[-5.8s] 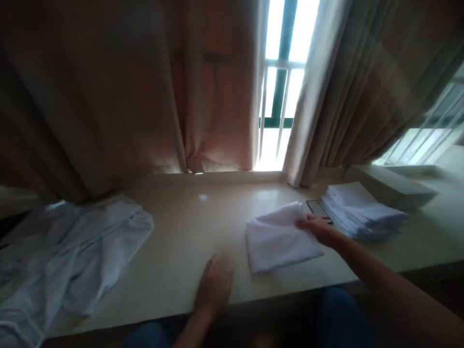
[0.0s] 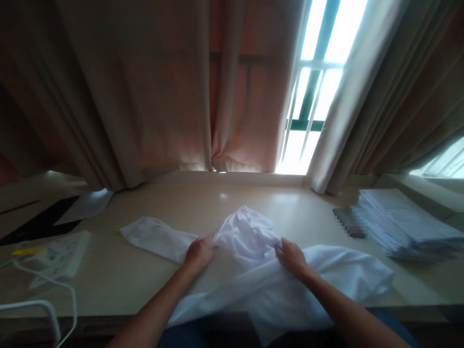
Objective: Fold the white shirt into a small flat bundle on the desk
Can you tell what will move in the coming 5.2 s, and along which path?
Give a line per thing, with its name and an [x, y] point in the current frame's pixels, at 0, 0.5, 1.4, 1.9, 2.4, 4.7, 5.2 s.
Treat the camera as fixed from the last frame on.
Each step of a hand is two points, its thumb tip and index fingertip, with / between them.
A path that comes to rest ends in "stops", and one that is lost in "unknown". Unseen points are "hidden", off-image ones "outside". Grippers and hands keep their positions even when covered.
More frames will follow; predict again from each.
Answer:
white long-sleeved shirt: [265, 266] [280, 267] [289, 273] [290, 281] [291, 301] [261, 231] [266, 240]
left hand: [219, 246]/[218, 240] [256, 261]/[259, 250] [266, 253]/[264, 260] [253, 260]/[253, 254] [265, 278]/[261, 267] unknown
right hand: [278, 245]/[281, 248] [314, 237]/[314, 244] [313, 245]/[307, 243] [339, 248]/[336, 250] [330, 273]/[317, 258] outside [329, 178]/[326, 179]

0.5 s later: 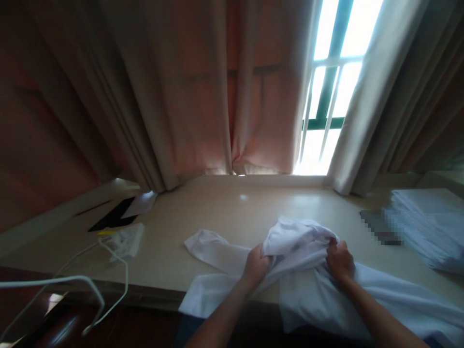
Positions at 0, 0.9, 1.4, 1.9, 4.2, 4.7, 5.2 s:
white long-sleeved shirt: [297, 266] [306, 272] [304, 276] [306, 296] [273, 226] [282, 238] [282, 252]
left hand: [272, 256]/[275, 247] [281, 249]/[280, 256] [267, 252]/[268, 248] [279, 271]/[277, 262] unknown
right hand: [333, 239]/[334, 246] [332, 247]/[326, 244] [357, 249]/[355, 251] [347, 274]/[333, 258] outside [348, 178]/[345, 178] [325, 207]/[325, 201]

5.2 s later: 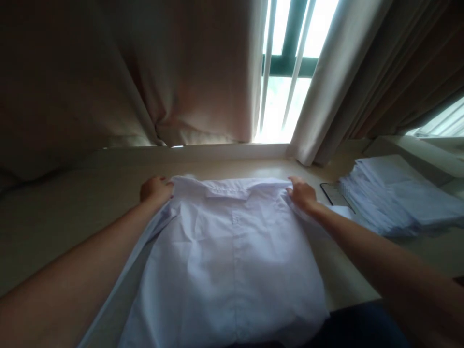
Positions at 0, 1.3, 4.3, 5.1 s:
white long-sleeved shirt: [233, 256] [225, 266] [225, 266] [240, 248]
left hand: [177, 183]/[175, 183] [164, 244]/[157, 226] [154, 293]/[160, 271] [218, 195]/[218, 197]
right hand: [288, 189]/[288, 180] [274, 234]/[275, 217] [288, 244]/[288, 233] [285, 244]/[287, 233]

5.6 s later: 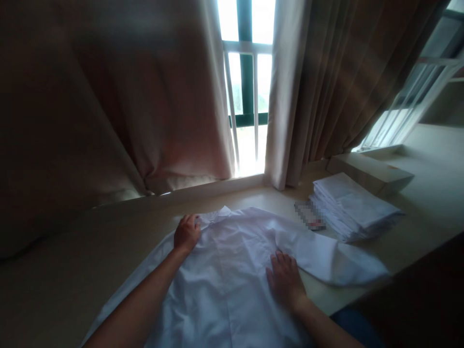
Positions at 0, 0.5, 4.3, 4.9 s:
left hand: [199, 222]/[200, 216] [218, 233]/[214, 224] unknown

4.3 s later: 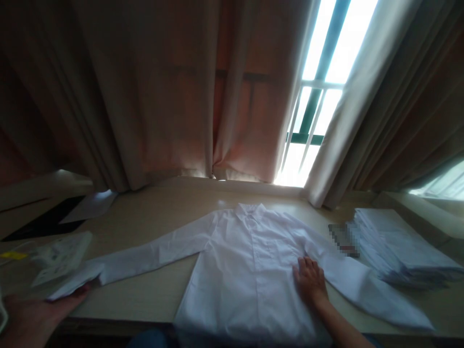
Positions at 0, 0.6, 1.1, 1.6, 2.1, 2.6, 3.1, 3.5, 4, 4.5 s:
right hand: [296, 267]/[298, 261] [296, 267]/[298, 261] [296, 266]/[298, 260] [296, 266]/[298, 260] [297, 266]/[298, 259] [296, 264]/[298, 261] [293, 264]/[291, 259] [290, 257]/[289, 258] [223, 217]/[220, 213] [214, 215]/[215, 214]

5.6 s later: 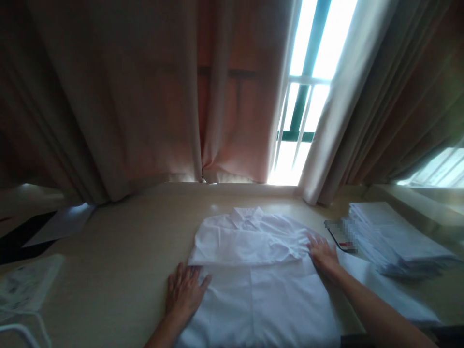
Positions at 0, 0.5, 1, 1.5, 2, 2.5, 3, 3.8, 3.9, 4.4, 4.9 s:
left hand: [208, 277]/[200, 267] [208, 278]/[200, 268] [205, 278]/[201, 267] [189, 272]/[185, 266] [186, 274]/[189, 266] [182, 273]/[185, 271] [183, 263]/[184, 268] [208, 242]/[201, 232] stops
right hand: [311, 244]/[309, 236] [291, 238]/[288, 238] [288, 230]/[287, 230] [245, 235]/[244, 235] [195, 228]/[203, 227] [216, 220]/[218, 219] unknown

